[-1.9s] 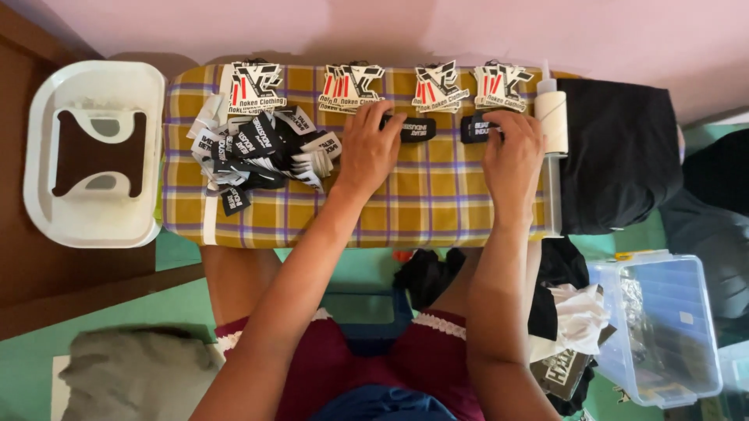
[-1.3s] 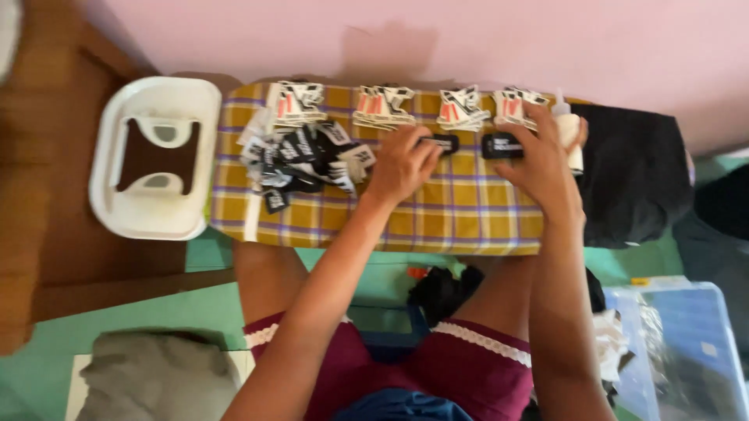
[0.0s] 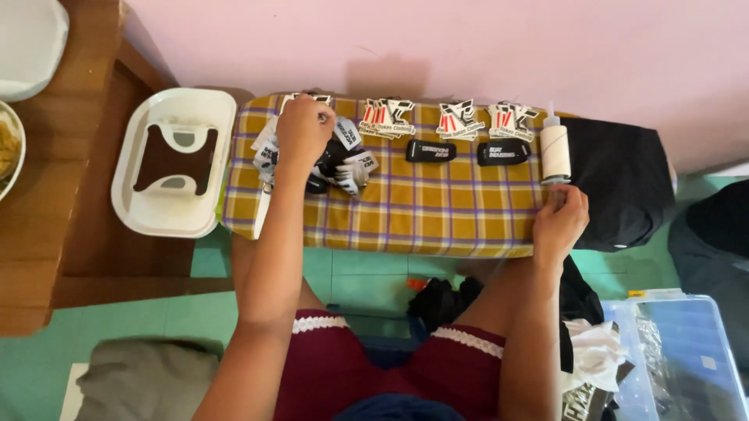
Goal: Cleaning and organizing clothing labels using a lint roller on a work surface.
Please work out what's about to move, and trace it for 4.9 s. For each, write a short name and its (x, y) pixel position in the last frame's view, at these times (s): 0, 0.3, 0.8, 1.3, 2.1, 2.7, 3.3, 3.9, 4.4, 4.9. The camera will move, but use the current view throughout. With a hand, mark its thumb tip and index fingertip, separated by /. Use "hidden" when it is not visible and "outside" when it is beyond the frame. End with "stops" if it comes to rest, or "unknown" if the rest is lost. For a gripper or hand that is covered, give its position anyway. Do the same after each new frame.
lint roller with clear syringe-like handle: (555, 153) (567, 154) (529, 204) (426, 224) (436, 229) (510, 228) (509, 227) (512, 224) (510, 224) (495, 221)
black woven clothing label: (322, 115) (408, 136) (427, 224) (439, 216) (418, 224) (431, 221) (423, 211) (443, 146) (435, 149) (435, 149)
left hand: (331, 122)/(331, 124) (397, 153)/(404, 154) (408, 229)/(413, 233) (411, 233)/(406, 232) (410, 233)/(407, 233) (431, 236)/(427, 224) (414, 221)/(422, 210) (436, 156)/(448, 136) (385, 154)/(385, 138) (303, 172)/(302, 162)
right hand: (556, 200)/(555, 194) (568, 205)/(567, 194) (523, 251)/(539, 236) (435, 276)/(440, 269) (445, 278)/(452, 275) (498, 266)/(505, 266) (502, 263)/(507, 263) (501, 262)/(509, 265) (501, 261)/(507, 262) (488, 259)/(495, 259)

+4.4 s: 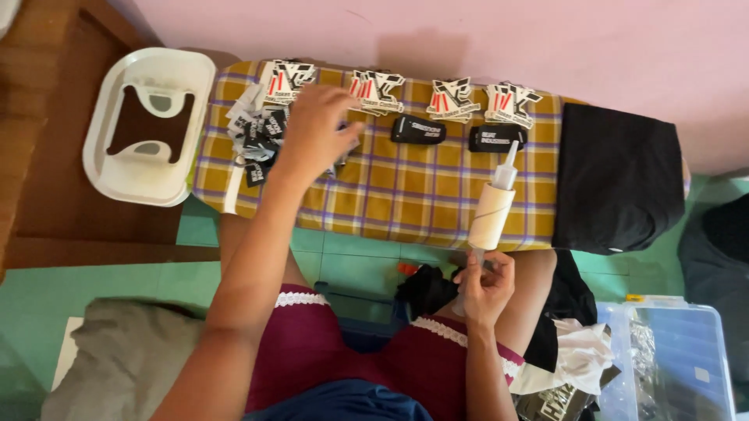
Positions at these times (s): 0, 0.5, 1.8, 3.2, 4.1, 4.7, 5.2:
lint roller with clear syringe-like handle: (491, 216) (476, 212) (501, 127) (496, 123) (492, 125) (492, 123) (483, 132)
black woven clothing label: hidden hidden (276, 126) (262, 89) (264, 93) (388, 134) (402, 192)
left hand: (362, 131)/(361, 112) (274, 144)/(274, 133) (287, 136)/(281, 129) (245, 76)/(251, 78) (278, 81)/(269, 74) (388, 158)/(393, 160) (395, 217)/(392, 204)
right hand: (477, 255)/(484, 256) (463, 252)/(472, 252) (475, 172)/(489, 177) (473, 169)/(489, 175) (469, 167)/(484, 173) (470, 171)/(484, 176) (464, 178)/(479, 180)

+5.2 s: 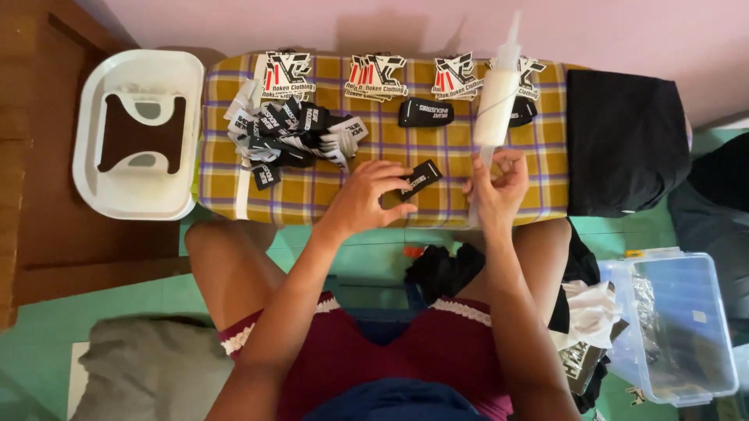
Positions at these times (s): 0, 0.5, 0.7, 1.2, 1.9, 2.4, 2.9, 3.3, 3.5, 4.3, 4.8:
lint roller with clear syringe-like handle: (495, 109) (410, 193) (420, 187) (422, 196) (464, 167) (437, 186) (451, 182) (427, 192) (435, 186) (539, 89) (550, 85)
black woven clothing label: (418, 179) (426, 186) (405, 190) (405, 191) (408, 191) (407, 193) (414, 189) (403, 193) (403, 191) (421, 195) (453, 142)
left hand: (414, 205)/(408, 193) (398, 202)/(391, 199) (399, 201)/(389, 200) (400, 201)/(391, 200) (400, 203)/(391, 200) (400, 202)/(391, 198) (401, 202)/(392, 199) (400, 203)/(391, 198) (400, 203)/(391, 199) (418, 198)/(437, 190) (455, 142)/(472, 127)
right hand: (480, 159)/(494, 158) (428, 234)/(433, 227) (434, 235)/(439, 227) (439, 242)/(442, 232) (474, 227)/(479, 214) (455, 237)/(458, 225) (466, 236)/(468, 224) (444, 245)/(447, 232) (453, 237)/(455, 223) (514, 137)/(545, 126) (522, 136)/(553, 125)

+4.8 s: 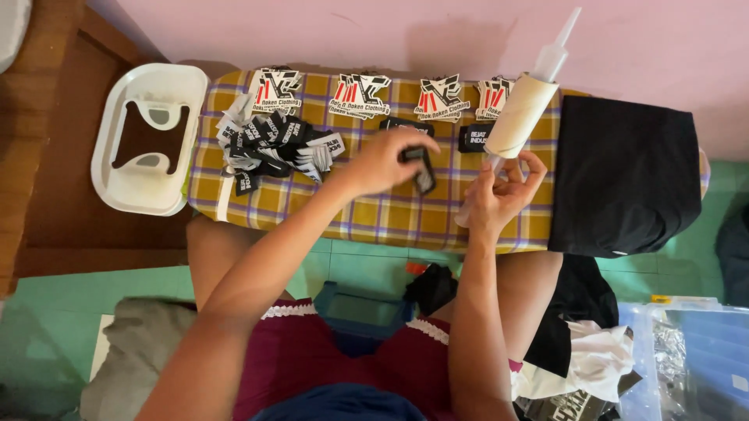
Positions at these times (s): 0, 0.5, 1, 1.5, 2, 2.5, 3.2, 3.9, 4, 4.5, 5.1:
lint roller with clear syringe-like handle: (521, 117) (513, 117) (507, 122) (505, 116) (511, 120) (407, 176) (375, 203) (385, 203) (393, 199) (418, 190) (405, 198)
black woven clothing label: (419, 167) (411, 128) (408, 135) stops
black woven clothing label: hidden hidden hidden hidden (310, 139) (378, 200) (366, 213) (368, 213) (371, 212) stops
left hand: (420, 168)/(436, 154) (411, 125)/(413, 122) (407, 133)/(406, 133) (291, 138)/(274, 135) (314, 145)/(306, 139) (384, 207)/(371, 191) (368, 221)/(359, 219) (366, 225)/(357, 222) (365, 224)/(357, 222) (362, 221)/(361, 219) (384, 244)/(385, 228)
right hand: (491, 166)/(523, 157) (484, 164)/(517, 154) (482, 164)/(514, 154) (478, 163)/(511, 155) (482, 165)/(515, 159) (412, 224)/(435, 199) (391, 250)/(402, 212) (397, 253)/(411, 249) (405, 249)/(419, 246) (423, 249)/(439, 252) (412, 255)/(429, 261)

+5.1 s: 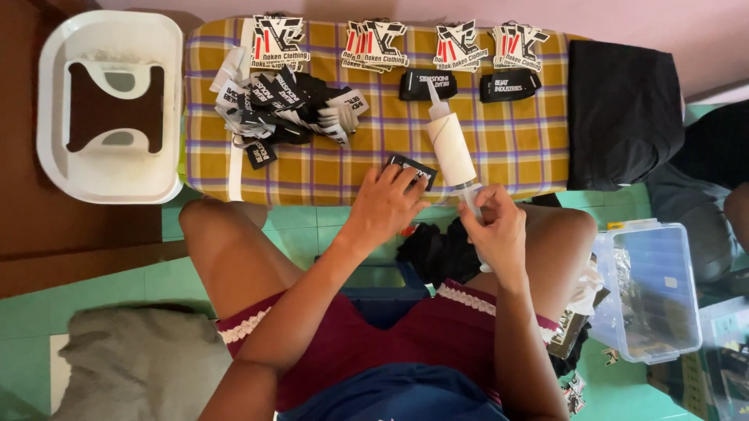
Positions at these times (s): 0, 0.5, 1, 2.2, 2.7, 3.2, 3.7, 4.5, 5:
lint roller with clear syringe-like handle: (451, 150) (429, 165) (427, 172) (446, 154) (524, 93) (623, 59) (636, 56) (655, 54) (651, 52)
black woven clothing label: (411, 172) (413, 180) (401, 180) (406, 170) (410, 169) (421, 167) (436, 163) (542, 76) (525, 82)
left hand: (425, 201)/(425, 184) (421, 202)/(412, 191) (412, 193)/(396, 185) (403, 185)/(388, 185) (407, 180)/(389, 187) (425, 188)/(413, 177) (435, 176)/(434, 169) (532, 71)/(550, 73) (521, 105)/(526, 89)
right hand: (463, 207)/(482, 211) (451, 212)/(466, 203) (457, 215)/(467, 204) (460, 211)/(473, 202) (521, 150)/(538, 148) (577, 103)/(593, 110) (587, 101)/(603, 106) (605, 95)/(615, 100) (602, 94)/(611, 100)

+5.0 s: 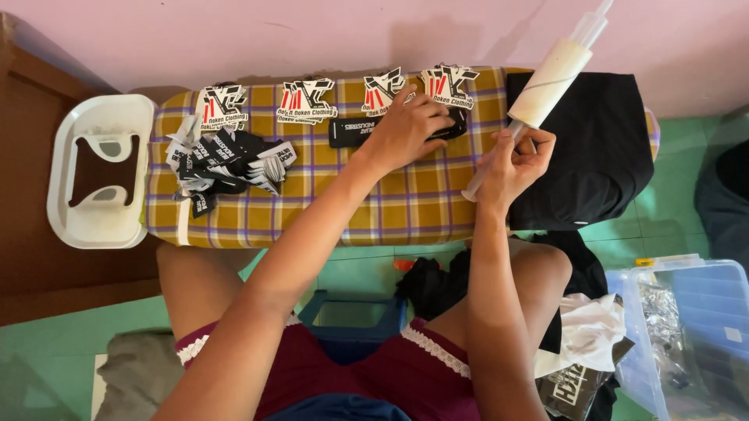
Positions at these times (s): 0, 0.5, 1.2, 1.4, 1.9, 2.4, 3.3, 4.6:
lint roller with clear syringe-like handle: (550, 83) (546, 83) (547, 84) (546, 86) (540, 83) (531, 88) (526, 88) (525, 86)
left hand: (446, 143)/(449, 127) (444, 137)/(446, 135) (439, 134)/(447, 133) (437, 133)/(457, 133) (343, 167)/(349, 152) (225, 170)/(223, 163) (206, 148)/(213, 153) (161, 125)/(164, 118)
right hand: (509, 129)/(522, 134) (506, 130)/(520, 134) (506, 132)/(520, 134) (506, 131)/(520, 134) (504, 134)/(519, 143) (496, 132)/(511, 145) stops

